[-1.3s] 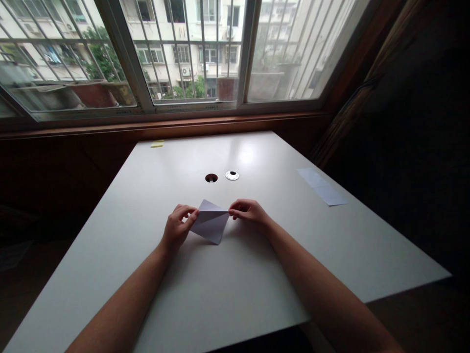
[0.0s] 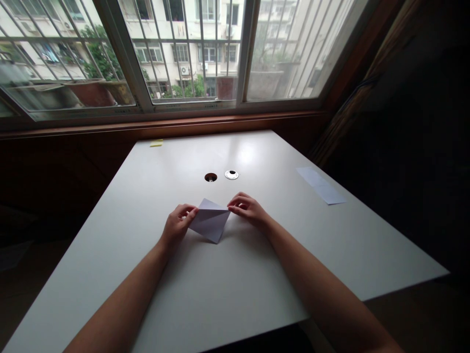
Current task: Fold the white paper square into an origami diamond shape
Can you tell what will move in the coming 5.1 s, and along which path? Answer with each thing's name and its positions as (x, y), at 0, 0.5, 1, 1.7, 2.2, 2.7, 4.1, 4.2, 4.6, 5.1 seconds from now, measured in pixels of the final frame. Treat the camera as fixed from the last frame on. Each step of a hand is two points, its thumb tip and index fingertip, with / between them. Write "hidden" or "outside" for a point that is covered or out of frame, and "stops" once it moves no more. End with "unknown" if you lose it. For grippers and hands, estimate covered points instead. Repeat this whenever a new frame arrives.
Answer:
folded white origami paper: (210, 219) (213, 231) (216, 219) (215, 219) (215, 218) (213, 219) (212, 215) (211, 215) (209, 223) (205, 227)
left hand: (196, 212)/(197, 212) (203, 216)/(205, 215) (213, 231)/(216, 217) (209, 231)/(216, 216) (207, 224)/(210, 220) (209, 225)/(210, 226) (209, 223)/(209, 226) (208, 221)/(207, 224) (204, 218)/(202, 215) (200, 217)/(203, 213)
right hand: (230, 208)/(230, 209) (225, 221)/(228, 220) (227, 219)/(229, 217) (226, 221)/(222, 217) (226, 224)/(222, 220) (224, 231)/(220, 226) (223, 230)/(223, 229) (223, 230)/(223, 230) (221, 234)/(215, 228) (215, 238)/(210, 238)

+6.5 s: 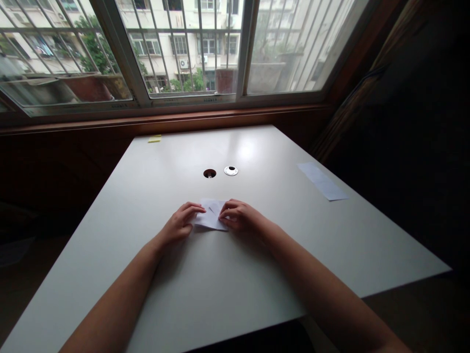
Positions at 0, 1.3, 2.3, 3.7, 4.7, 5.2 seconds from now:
folded white origami paper: (211, 215) (213, 215) (209, 223) stops
left hand: (192, 221)/(207, 214) (202, 224)/(209, 221) (206, 222)/(205, 213) (204, 219)/(207, 214) stops
right hand: (223, 222)/(220, 223) (222, 224)/(219, 224) (217, 236)/(214, 229) (215, 236)/(214, 230) (217, 241)/(214, 233) (215, 233)/(212, 228)

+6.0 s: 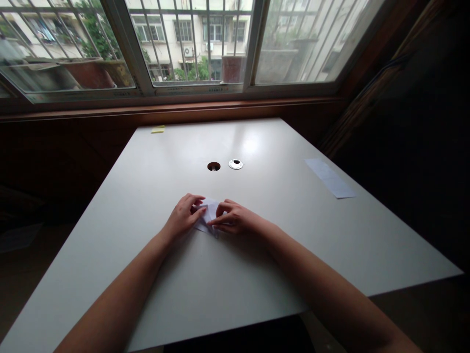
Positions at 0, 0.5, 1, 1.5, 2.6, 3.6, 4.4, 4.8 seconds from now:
folded white origami paper: (209, 216) (210, 211) (211, 209) (217, 206) (231, 210) (234, 209) (227, 212) (230, 216)
left hand: (204, 208)/(206, 202) (205, 210)/(204, 208) (210, 214)/(206, 212) (213, 219)/(217, 209) (218, 224)/(225, 214) (224, 230)/(232, 217) (225, 234)/(233, 231) (222, 230)/(233, 224)
right hand: (217, 229)/(208, 226) (218, 222)/(207, 218) (220, 218)/(210, 209) (226, 208)/(218, 200) (234, 201)/(235, 197) (238, 196)/(238, 193) (230, 207)/(225, 199) (228, 206)/(228, 208)

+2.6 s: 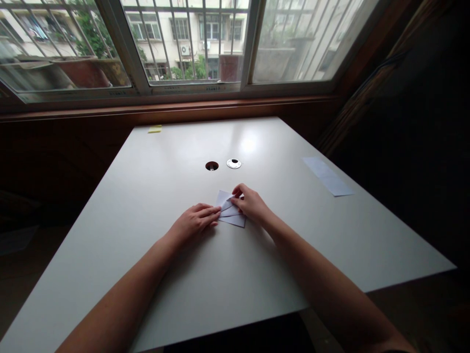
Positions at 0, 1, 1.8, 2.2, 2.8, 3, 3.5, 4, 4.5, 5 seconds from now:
folded white origami paper: (230, 210) (233, 209) (226, 212) (229, 215) (231, 216) (231, 216) (227, 217) (224, 218) stops
left hand: (216, 224)/(224, 214) (222, 230)/(230, 217) (224, 234)/(232, 231) (220, 230)/(231, 224) (219, 231)/(229, 220) (219, 231)/(229, 219) (216, 226)/(227, 218) (219, 228)/(227, 219) (219, 229)/(224, 217) (220, 224)/(222, 214)
right hand: (233, 200)/(234, 196) (237, 196)/(237, 193) (228, 206)/(223, 199) (226, 206)/(227, 207) (232, 203)/(231, 201) (233, 204)/(233, 203) (232, 213)/(230, 209) (229, 214)/(227, 214) (231, 226)/(227, 217) (231, 231)/(224, 216)

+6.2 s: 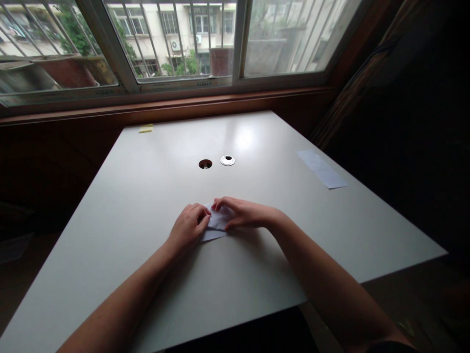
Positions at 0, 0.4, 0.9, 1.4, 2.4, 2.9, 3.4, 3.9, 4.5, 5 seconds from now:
right hand: (228, 231)/(215, 212) (228, 230)/(215, 212) (221, 228)/(216, 214) (227, 231)/(216, 215) (224, 230)/(224, 227) (218, 236)/(219, 229) (212, 244)/(217, 232) (213, 245)/(215, 231) (215, 248)/(215, 233) (212, 245)/(217, 232)

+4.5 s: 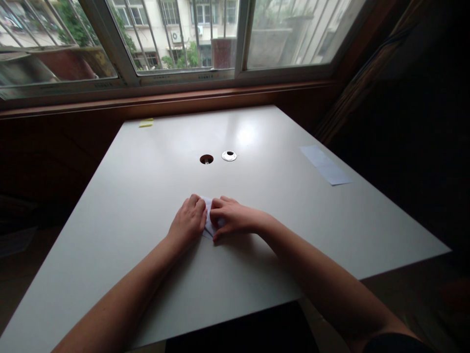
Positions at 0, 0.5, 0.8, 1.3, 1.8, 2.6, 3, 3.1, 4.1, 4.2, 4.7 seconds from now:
left hand: (205, 210)/(205, 213) (205, 210)/(206, 213) (205, 210)/(205, 213) (205, 210)/(205, 212) (205, 210)/(205, 213) (200, 209)/(199, 207) (199, 209)/(200, 206) (198, 209)/(200, 208) stops
right hand: (216, 243)/(216, 228) (213, 240)/(218, 227) (214, 239)/(218, 227) (216, 238)/(217, 227) (211, 235)/(217, 225) (213, 236)/(219, 226) (213, 237)/(218, 225) (212, 236)/(217, 224) (215, 232)/(205, 220) (215, 231)/(204, 222) (215, 237)/(205, 223)

